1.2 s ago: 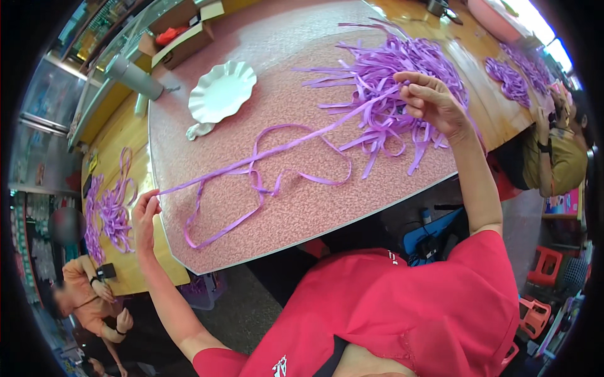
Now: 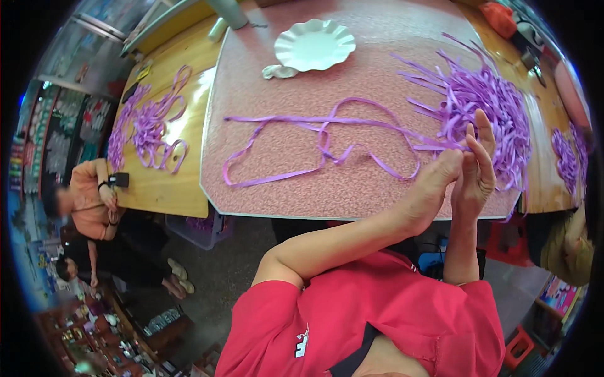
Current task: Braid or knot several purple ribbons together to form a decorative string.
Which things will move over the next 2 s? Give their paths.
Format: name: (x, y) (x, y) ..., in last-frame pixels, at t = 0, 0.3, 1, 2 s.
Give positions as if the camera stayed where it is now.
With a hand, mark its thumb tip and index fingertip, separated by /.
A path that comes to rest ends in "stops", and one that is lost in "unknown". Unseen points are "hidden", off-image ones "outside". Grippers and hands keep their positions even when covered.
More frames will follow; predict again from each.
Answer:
purple ribbon strand: (359, 122) (341, 121) (374, 102) (368, 101)
left hand: (455, 152)/(469, 142) (465, 161)/(466, 134) (241, 93)/(250, 85) (368, 111)/(368, 107)
right hand: (464, 155)/(465, 137) (461, 158)/(464, 141) (533, 156)/(531, 146) (370, 108)/(372, 103)

